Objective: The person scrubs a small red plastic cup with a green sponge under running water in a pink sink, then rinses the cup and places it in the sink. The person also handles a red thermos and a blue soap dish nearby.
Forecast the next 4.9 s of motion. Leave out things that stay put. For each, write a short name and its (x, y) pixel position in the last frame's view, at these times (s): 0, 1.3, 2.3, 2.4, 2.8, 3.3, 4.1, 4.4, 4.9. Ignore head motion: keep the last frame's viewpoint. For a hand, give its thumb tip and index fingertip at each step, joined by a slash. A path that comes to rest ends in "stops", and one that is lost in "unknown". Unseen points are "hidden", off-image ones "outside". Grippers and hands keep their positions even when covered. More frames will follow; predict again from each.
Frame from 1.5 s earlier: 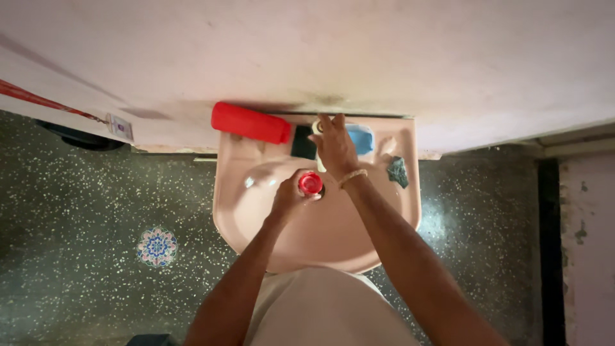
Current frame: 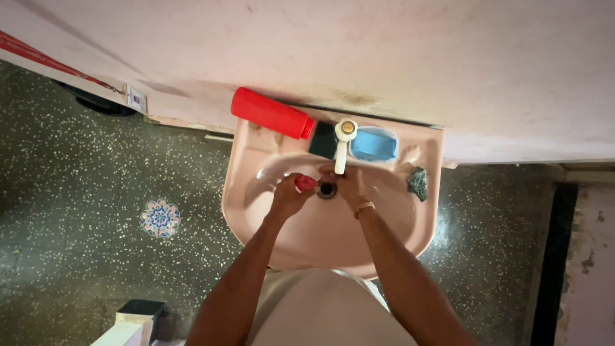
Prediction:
small red plastic cup: (305, 183) (331, 186) (339, 189) (337, 188) (333, 180) (334, 184) (332, 186) (336, 187) (342, 192)
left hand: (318, 191)/(305, 180) (339, 180)/(339, 191) (340, 185)/(335, 180) (338, 184)/(334, 179) (318, 179)/(323, 180) (322, 177)/(327, 179) (326, 175)/(331, 184) (324, 174)/(327, 183) (338, 176)/(345, 182)
right hand: (329, 173)/(325, 169) (349, 201)/(350, 181) (348, 191)/(337, 186) (347, 189)/(337, 185) (325, 178)/(331, 175) (317, 188)/(339, 174) (321, 193)/(334, 174) (327, 190)/(340, 179) (352, 193)/(347, 182)

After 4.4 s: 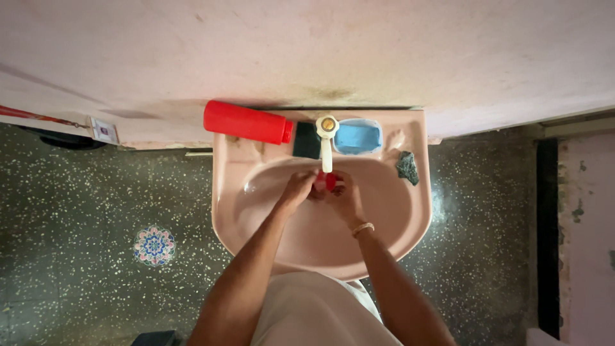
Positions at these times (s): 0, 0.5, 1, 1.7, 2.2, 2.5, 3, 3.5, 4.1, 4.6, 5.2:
small red plastic cup: (328, 182) (335, 186) (319, 182) (297, 180) (313, 178) (335, 177) (325, 178) (317, 179) (320, 177) (323, 184) (321, 182)
left hand: (313, 170)/(318, 179) (328, 169)/(335, 174) (317, 169)/(321, 168) (296, 172)/(294, 173) (307, 165)/(309, 165) (323, 161)/(323, 167) (321, 162)/(319, 166) (306, 160)/(307, 164) (302, 170)/(309, 171) (322, 179)/(316, 177) (321, 178)/(320, 173)
right hand: (319, 187)/(330, 173) (344, 186)/(338, 175) (324, 172)/(317, 166) (321, 178)/(319, 181) (316, 174)/(318, 164) (321, 183)/(338, 163) (315, 186)/(326, 166) (307, 185)/(321, 166) (312, 184)/(324, 166) (332, 182)/(323, 181) (333, 180)/(321, 183)

